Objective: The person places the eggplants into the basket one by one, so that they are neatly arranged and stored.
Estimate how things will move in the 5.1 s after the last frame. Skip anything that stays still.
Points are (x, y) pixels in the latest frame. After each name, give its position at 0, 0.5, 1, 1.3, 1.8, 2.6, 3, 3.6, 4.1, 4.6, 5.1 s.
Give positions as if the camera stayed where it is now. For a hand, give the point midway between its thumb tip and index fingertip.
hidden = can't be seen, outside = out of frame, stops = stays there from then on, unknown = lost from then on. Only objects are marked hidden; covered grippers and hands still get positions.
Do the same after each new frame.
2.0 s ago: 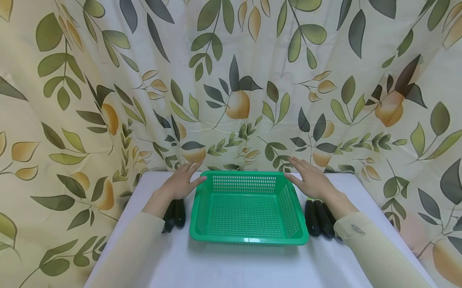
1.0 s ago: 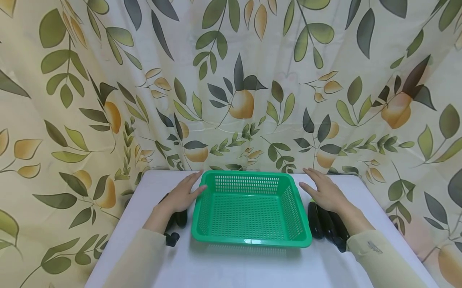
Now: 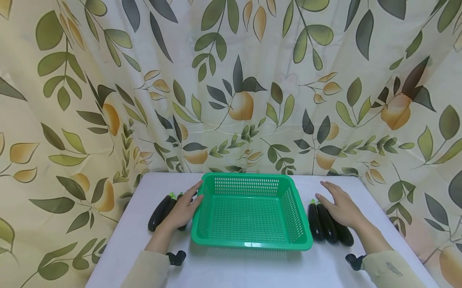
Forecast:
dark purple eggplant with green stem: (339, 226) (339, 226) (339, 226) (339, 226) (339, 226) (339, 226) (339, 225) (342, 223) (343, 218) (334, 209) (328, 205)
left hand: (211, 187) (210, 191) (209, 193) (209, 195) (206, 198) stops
right hand: (325, 188) (333, 195) (340, 203) (342, 206) (341, 209) (341, 209) (342, 211) (344, 209) (344, 204) (335, 194) (330, 189)

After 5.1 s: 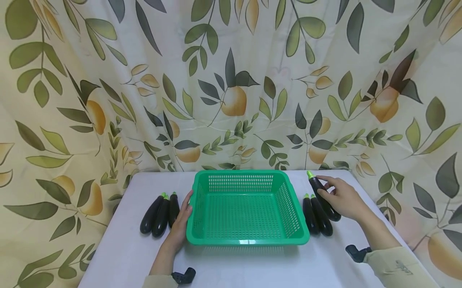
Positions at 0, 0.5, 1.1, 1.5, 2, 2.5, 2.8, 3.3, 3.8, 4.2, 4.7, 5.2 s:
dark purple eggplant with green stem: (325, 198) (313, 195) (304, 193) (298, 193) (292, 194) (288, 197) (286, 199) (283, 203) (279, 205) (278, 205) stops
right hand: (324, 183) (314, 180) (305, 177) (298, 177) (292, 180) (288, 184) (287, 186) (282, 190) (279, 192) (277, 194) (276, 194) (275, 196)

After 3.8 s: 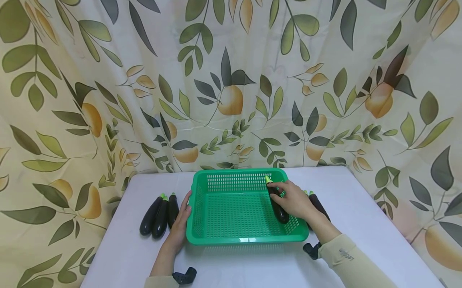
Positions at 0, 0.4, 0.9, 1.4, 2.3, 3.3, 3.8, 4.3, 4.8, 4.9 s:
dark purple eggplant with green stem: (278, 202) (276, 203) (275, 204) (274, 205) (274, 209) (275, 214) stops
right hand: (277, 190) (276, 191) (274, 192) (273, 194) (272, 199) (274, 202) stops

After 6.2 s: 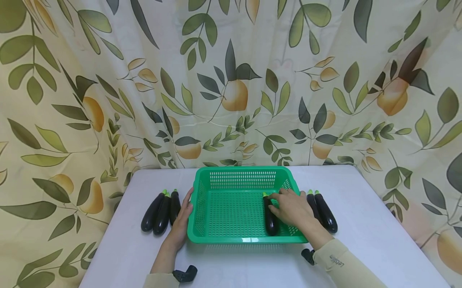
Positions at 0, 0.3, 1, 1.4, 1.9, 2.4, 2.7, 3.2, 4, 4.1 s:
right hand: (277, 202) (277, 199) (280, 193) (285, 190) (291, 186) (304, 181) (315, 182) (331, 192) (333, 201) (332, 201)

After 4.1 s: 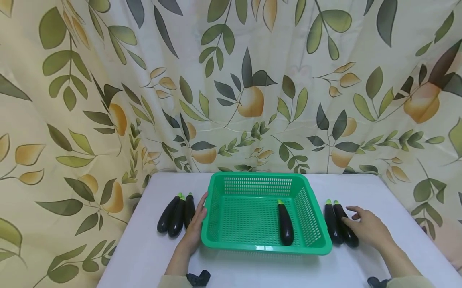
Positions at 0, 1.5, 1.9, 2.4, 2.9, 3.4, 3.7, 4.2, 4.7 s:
dark purple eggplant with green stem: (346, 225) (346, 225) (347, 224) (349, 221) (349, 217) (346, 212) (345, 210) (343, 206) (338, 204)
right hand: (353, 212) (352, 212) (352, 212) (354, 209) (354, 205) (350, 201) (348, 199) (344, 193) (337, 190)

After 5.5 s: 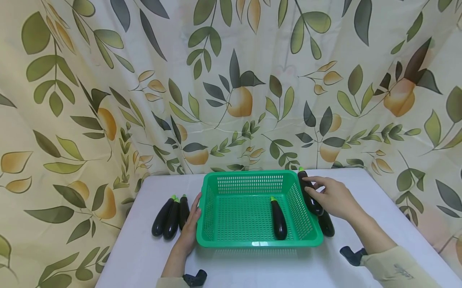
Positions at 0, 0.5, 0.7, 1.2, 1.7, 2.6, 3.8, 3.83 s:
dark purple eggplant with green stem: (310, 193) (303, 195) (299, 197) (294, 200) (292, 202) (289, 209) (290, 218) (289, 218)
right hand: (313, 184) (306, 187) (302, 188) (295, 192) (292, 195) (288, 202) (290, 207) (290, 207)

